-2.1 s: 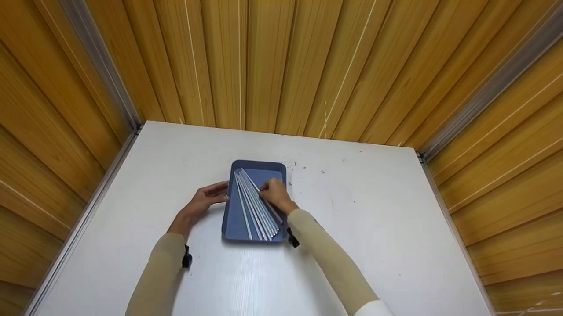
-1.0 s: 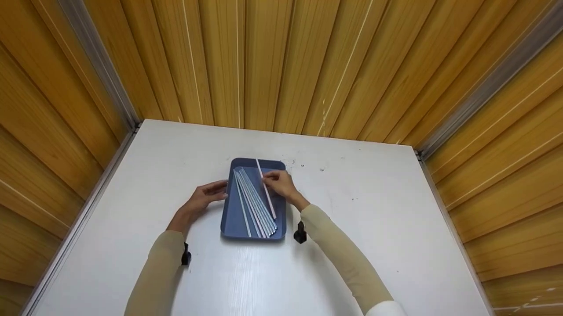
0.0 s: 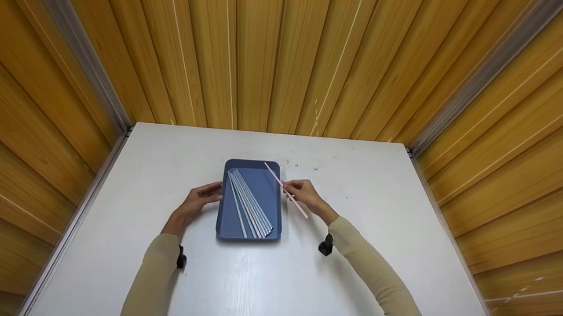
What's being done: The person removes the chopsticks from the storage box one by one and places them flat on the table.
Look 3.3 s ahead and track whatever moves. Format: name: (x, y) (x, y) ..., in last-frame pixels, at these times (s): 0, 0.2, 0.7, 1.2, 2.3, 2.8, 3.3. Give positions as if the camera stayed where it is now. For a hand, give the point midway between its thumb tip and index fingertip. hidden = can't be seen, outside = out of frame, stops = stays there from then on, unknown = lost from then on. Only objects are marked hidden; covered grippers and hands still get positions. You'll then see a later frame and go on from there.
pink chopstick: (287, 190) (292, 192) (302, 197) (303, 199) (298, 207) stops
right hand: (288, 188) (294, 191) (303, 196) (306, 200) (301, 207) (305, 203) (286, 190)

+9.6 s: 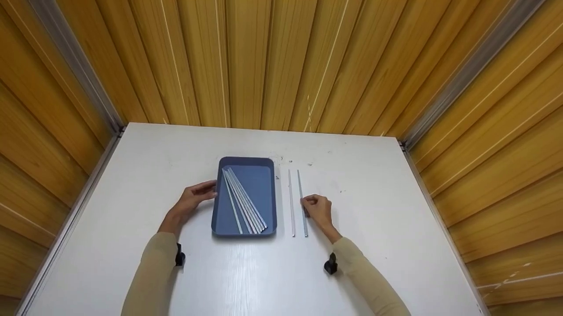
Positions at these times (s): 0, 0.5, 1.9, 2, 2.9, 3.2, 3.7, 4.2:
light blue chopstick: (248, 197) (248, 197) (248, 197) (248, 197) (249, 198) (250, 197) (250, 190) (253, 186)
right hand: (307, 203) (301, 186) (259, 193) (258, 195) (254, 200) (255, 201) (256, 195) (257, 188)

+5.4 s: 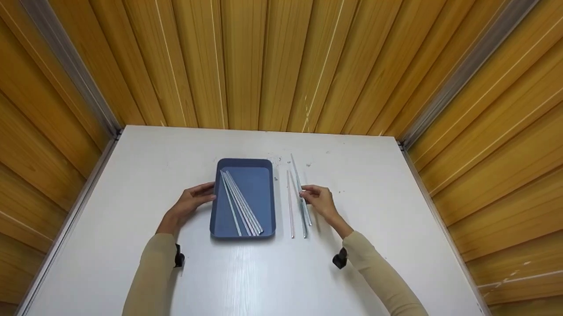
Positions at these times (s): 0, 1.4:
light blue chopstick: (302, 190) (311, 206)
right hand: (305, 193) (314, 209)

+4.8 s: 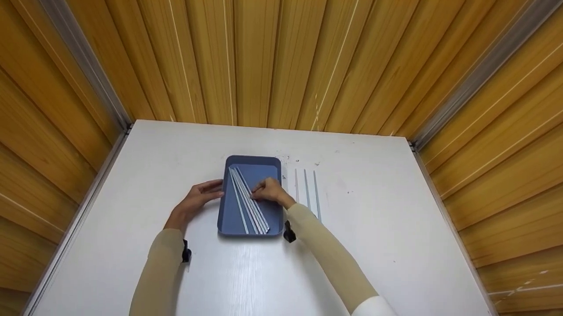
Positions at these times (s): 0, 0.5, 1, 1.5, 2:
pale purple chopstick: (252, 198) (253, 196) (254, 193) (258, 183) (267, 183)
right hand: (256, 198) (257, 196) (257, 193) (262, 184) (271, 185)

